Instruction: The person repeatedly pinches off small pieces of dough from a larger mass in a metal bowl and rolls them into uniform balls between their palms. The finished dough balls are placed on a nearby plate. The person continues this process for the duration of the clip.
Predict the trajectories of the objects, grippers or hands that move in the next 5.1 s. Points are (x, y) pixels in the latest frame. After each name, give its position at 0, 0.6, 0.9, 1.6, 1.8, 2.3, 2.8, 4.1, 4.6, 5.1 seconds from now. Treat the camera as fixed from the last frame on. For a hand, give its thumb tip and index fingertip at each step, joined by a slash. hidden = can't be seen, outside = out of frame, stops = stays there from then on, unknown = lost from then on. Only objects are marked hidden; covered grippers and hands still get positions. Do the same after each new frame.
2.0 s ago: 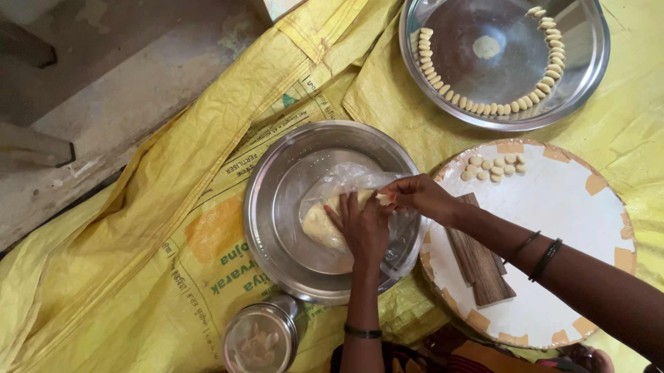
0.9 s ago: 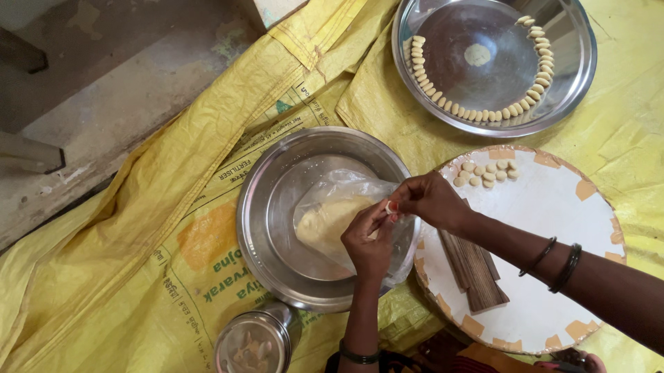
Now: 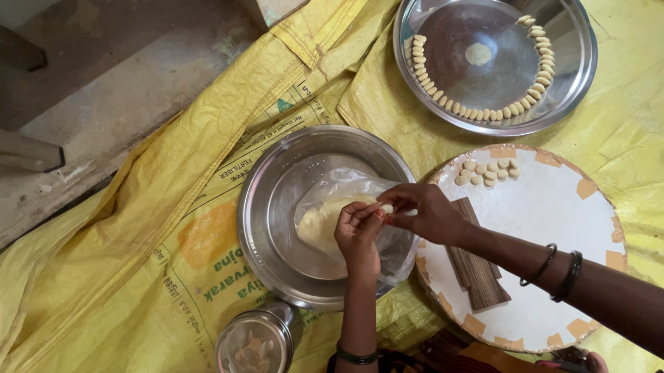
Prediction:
small piece of pale dough: (387, 208) (388, 213) (389, 215) (396, 197) (391, 204) (374, 212) hidden hidden hidden hidden
left hand: (377, 214)/(366, 206) (381, 214)/(387, 213) (374, 217)/(382, 219) (368, 220)/(366, 217) (363, 218)/(364, 220) (353, 199)/(368, 180) (323, 207)/(363, 170) (311, 214)/(356, 172) (308, 217)/(348, 172) (310, 215)/(355, 173)
right hand: (386, 220)/(381, 200) (390, 220)/(386, 211) (389, 220)/(388, 212) (405, 193)/(394, 192) (402, 207)/(389, 196) (390, 219)/(382, 211) (381, 278)/(360, 234) (382, 276)/(364, 232) (382, 277)/(360, 236) (375, 276)/(354, 231)

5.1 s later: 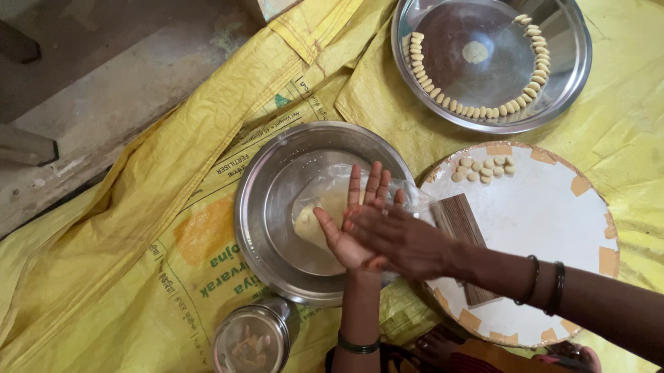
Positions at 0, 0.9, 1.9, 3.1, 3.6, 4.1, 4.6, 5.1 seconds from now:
left hand: (310, 209)/(356, 167) (304, 212)/(346, 168) (382, 195)/(399, 170) (486, 253)/(464, 209) (479, 262)/(464, 215) (474, 253)/(457, 217) (571, 351)/(550, 334) (432, 255)/(426, 251)
right hand: (375, 270)/(354, 225) (376, 272)/(357, 231) (428, 200)/(427, 196) (478, 214)/(467, 204) (501, 240)/(462, 211) (501, 242)/(460, 216) (476, 243)/(454, 212) (479, 239)/(460, 214)

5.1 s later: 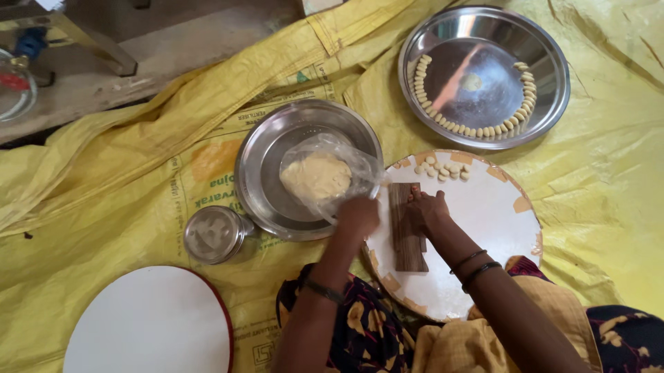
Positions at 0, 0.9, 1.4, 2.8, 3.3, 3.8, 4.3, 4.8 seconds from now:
left hand: (372, 219)/(370, 217) (323, 176)/(332, 159) (321, 171)/(326, 156) (326, 176)/(332, 172) (328, 179)/(334, 162) (326, 182)/(334, 165) (342, 159)/(346, 152) (343, 158)/(343, 153)
right hand: (419, 222)/(410, 200) (402, 207)/(395, 191) (328, 174)/(324, 165) (337, 172)/(332, 165) (332, 170)/(330, 158) (347, 165)/(347, 161) (348, 157)/(346, 151) (345, 157)/(349, 151)

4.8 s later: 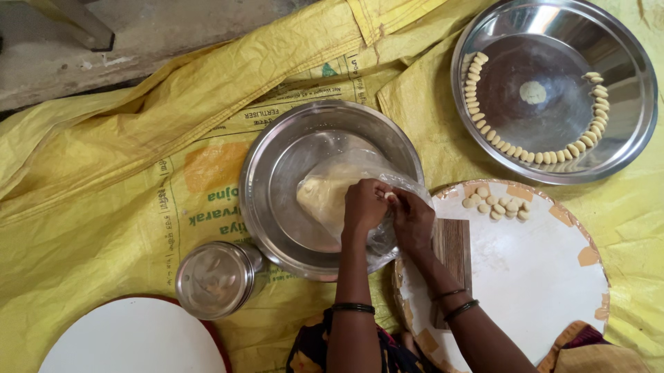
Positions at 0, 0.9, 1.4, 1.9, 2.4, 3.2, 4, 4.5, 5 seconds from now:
small piece of pale dough: (389, 196) (379, 199) (386, 198) (393, 188) (381, 181) (398, 195) (386, 208) hidden hidden
left hand: (387, 195)/(388, 188) (374, 201)/(375, 192) (383, 203)/(386, 191) (387, 189)/(392, 180) (382, 191)/(380, 176) (365, 191)/(369, 189) (374, 203)/(379, 207) (329, 155)/(377, 137) (317, 175)/(372, 140)
right hand: (391, 196)/(396, 188) (387, 206)/(384, 198) (396, 202)/(392, 202) (393, 194)/(397, 181) (382, 202)/(387, 182) (411, 197)/(404, 191) (402, 212)/(398, 204) (374, 217)/(375, 194) (359, 247)/(361, 209)

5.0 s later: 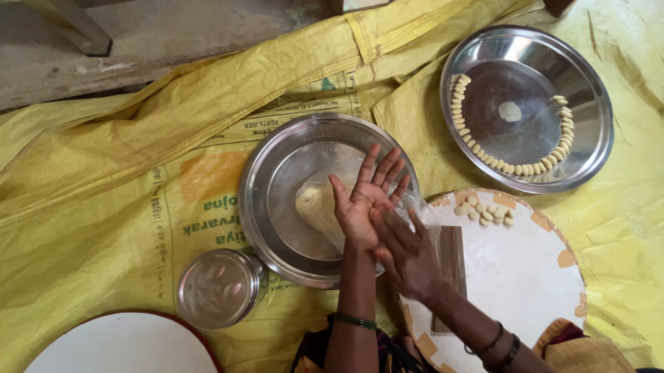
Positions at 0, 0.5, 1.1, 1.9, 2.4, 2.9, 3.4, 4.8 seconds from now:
small piece of pale dough: hidden hidden (377, 214) hidden hidden (381, 218) hidden (367, 224)
left hand: (328, 178)/(379, 147) (332, 181)/(387, 149) (330, 184)/(383, 149) (335, 186)/(389, 152) (330, 187)/(387, 153) (326, 186)/(381, 150) (332, 187)/(385, 153) (311, 190)/(367, 147)
right hand: (372, 245)/(370, 210) (377, 243)/(376, 207) (377, 253)/(375, 214) (378, 253)/(382, 209) (374, 254)/(371, 220) (377, 240)/(375, 215) (372, 255)/(380, 206) (358, 279)/(363, 226)

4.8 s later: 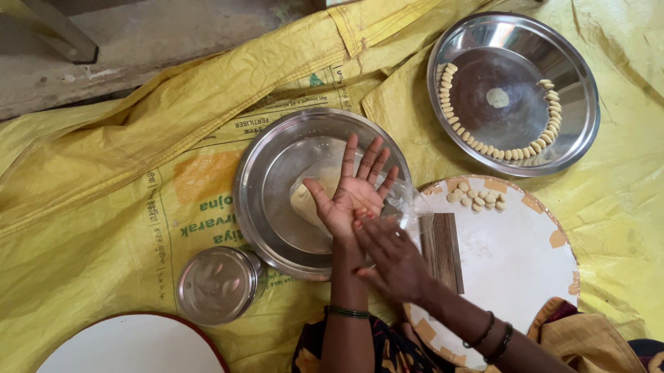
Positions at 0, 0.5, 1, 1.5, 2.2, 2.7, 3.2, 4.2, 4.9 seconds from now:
small piece of pale dough: (360, 212) (358, 210) (356, 208) (371, 210) (398, 197) (404, 201) (405, 198) (408, 207) hidden
left hand: (302, 182)/(357, 137) (302, 184)/(357, 138) (300, 182)/(356, 137) (316, 174)/(367, 138) (398, 196)/(397, 209) (398, 199)/(399, 206) (396, 195)/(398, 201) (358, 206)/(360, 206) (327, 171)/(373, 143)
right hand: (353, 267)/(356, 215) (358, 252)/(363, 202) (371, 231)/(362, 196) (370, 217)/(371, 204) (402, 206)/(400, 194) (400, 212)/(400, 196) (404, 202)/(405, 195) (412, 204)/(403, 201) (357, 245)/(364, 201)

